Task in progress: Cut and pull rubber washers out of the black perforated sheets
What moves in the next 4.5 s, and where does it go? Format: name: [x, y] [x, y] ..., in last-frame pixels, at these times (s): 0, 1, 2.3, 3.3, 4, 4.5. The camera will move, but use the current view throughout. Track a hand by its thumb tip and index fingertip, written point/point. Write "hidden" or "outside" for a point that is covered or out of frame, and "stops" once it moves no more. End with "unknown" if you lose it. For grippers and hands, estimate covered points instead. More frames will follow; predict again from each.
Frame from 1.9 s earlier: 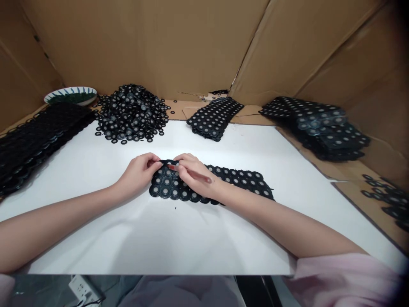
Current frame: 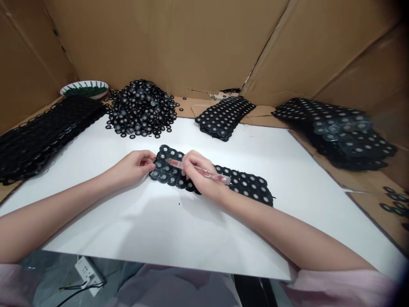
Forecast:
red and clear craft knife: [197, 171] [192, 176] [189, 180] [195, 161] [195, 166] [188, 165]
left hand: [160, 165]/[160, 164] [158, 169]/[156, 169] [155, 176]/[147, 178] [161, 155]/[166, 151] [165, 153]/[164, 155] [164, 155]/[163, 159]
right hand: [185, 161]/[187, 171] [181, 169]/[184, 181] [176, 173]/[179, 184] [183, 154]/[182, 162] [185, 153]/[179, 158] [176, 156]/[179, 167]

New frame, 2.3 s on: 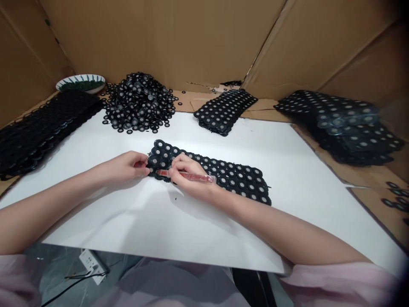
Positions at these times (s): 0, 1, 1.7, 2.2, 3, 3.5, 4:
black perforated rubber washer sheet: [210, 173] [205, 173] [201, 173] [203, 169] [205, 170] [200, 170] [198, 174]
red and clear craft knife: [185, 176] [192, 157] [192, 161] [185, 161] [188, 176] [192, 167] [204, 149]
left hand: [152, 171]/[143, 173] [158, 150]/[163, 146] [162, 148]/[161, 150] [160, 150]/[160, 154] [163, 159]/[158, 162] [163, 158]/[162, 159] [163, 154]/[163, 153]
right hand: [172, 168]/[176, 179] [181, 149]/[180, 158] [182, 148]/[175, 154] [173, 151]/[176, 162] [171, 162]/[175, 168] [174, 159]/[181, 173] [183, 145]/[189, 161]

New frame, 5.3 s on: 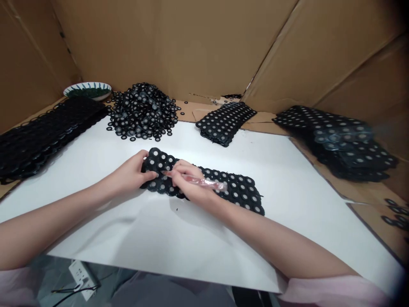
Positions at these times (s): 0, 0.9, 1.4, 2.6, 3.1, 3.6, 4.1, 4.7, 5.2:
black perforated rubber washer sheet: [204, 181] [205, 183] [204, 183] [203, 186] [202, 193] [200, 193] [196, 194] [197, 193] [200, 190]
red and clear craft knife: [194, 180] [185, 198] [190, 189] [205, 176] [201, 177] [198, 178] [202, 176] [204, 179] [196, 181]
left hand: [160, 174]/[157, 163] [154, 181]/[155, 170] [154, 181]/[156, 167] [156, 161]/[151, 165] [166, 166]/[168, 164] [168, 158]/[164, 168] [167, 152]/[159, 166] [165, 162]/[156, 168] [168, 165]/[168, 166]
right hand: [171, 173]/[177, 186] [167, 185]/[175, 196] [170, 180]/[174, 195] [185, 161]/[186, 176] [181, 170]/[182, 183] [179, 171]/[181, 183] [181, 165]/[182, 181] [183, 165]/[183, 182] [179, 168]/[180, 178]

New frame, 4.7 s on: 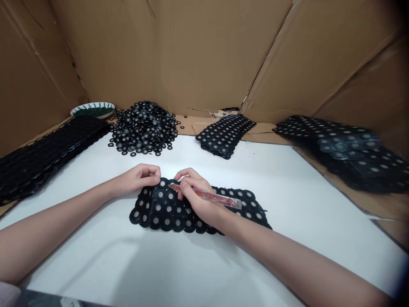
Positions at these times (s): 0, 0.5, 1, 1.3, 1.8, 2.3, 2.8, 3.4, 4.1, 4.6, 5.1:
black perforated rubber washer sheet: [198, 211] [202, 207] [204, 198] [202, 205] [200, 204] [201, 204] [199, 201] [198, 199] [204, 199] [200, 194] [200, 196]
red and clear craft knife: [204, 195] [196, 198] [185, 196] [203, 185] [204, 192] [197, 202] [205, 198] [200, 208] [183, 221] [202, 201] [201, 209]
left hand: [163, 178]/[154, 184] [167, 181]/[167, 182] [163, 184]/[163, 187] [165, 181]/[163, 183] [164, 189]/[162, 193] [161, 196]/[161, 197] [158, 188]/[168, 179] [162, 206]/[169, 193] [163, 200]/[160, 202] [165, 189]/[163, 191] [161, 202]/[167, 188]
right hand: [182, 180]/[182, 199] [178, 184]/[180, 194] [172, 182]/[174, 184] [179, 181]/[183, 190] [179, 186]/[187, 193] [176, 188]/[184, 196] [181, 191]/[185, 201] [173, 199]/[185, 207] [168, 199]/[171, 206] [174, 195]/[179, 197] [176, 206]/[178, 205]

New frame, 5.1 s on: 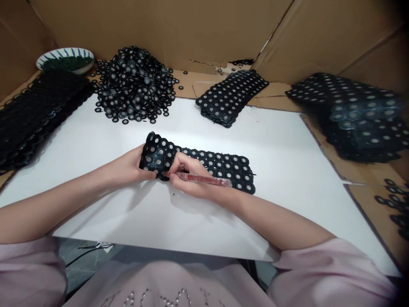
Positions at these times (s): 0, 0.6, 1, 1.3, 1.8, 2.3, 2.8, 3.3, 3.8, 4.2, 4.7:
red and clear craft knife: [197, 178] [208, 163] [198, 162] [199, 163] [197, 163] [201, 166] [203, 167] [198, 174] [200, 169] [201, 170] [188, 148]
left hand: [159, 173]/[165, 159] [157, 171]/[159, 156] [164, 150]/[169, 138] [169, 150]/[170, 149] [169, 149]/[167, 153] [168, 158]/[164, 156] [165, 158]/[162, 157] [164, 167]/[162, 162] [163, 169]/[167, 143] [159, 186]/[153, 169] [161, 178]/[155, 174]
right hand: [174, 176]/[175, 175] [182, 156]/[185, 156] [180, 154]/[181, 155] [185, 156]/[185, 157] [182, 153]/[185, 151] [182, 160]/[188, 159] [182, 162]/[190, 160] [180, 170]/[184, 169] [178, 166]/[185, 165] [178, 173]/[186, 169] [172, 161]/[179, 155]

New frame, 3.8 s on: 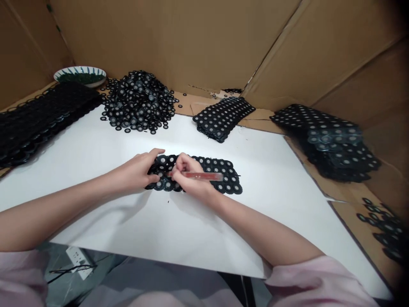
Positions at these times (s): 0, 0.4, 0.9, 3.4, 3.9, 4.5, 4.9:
red and clear craft knife: [195, 176] [195, 177] [184, 156] [194, 154] stops
left hand: [160, 174]/[165, 151] [154, 191]/[150, 174] [157, 183]/[151, 179] [163, 179]/[171, 171] [160, 188]/[163, 185] [156, 190]/[161, 184] [157, 187]/[161, 184]
right hand: [175, 172]/[181, 171] [174, 179]/[182, 175] [169, 167]/[176, 162] [182, 162]/[185, 158] [183, 164]/[186, 159] stops

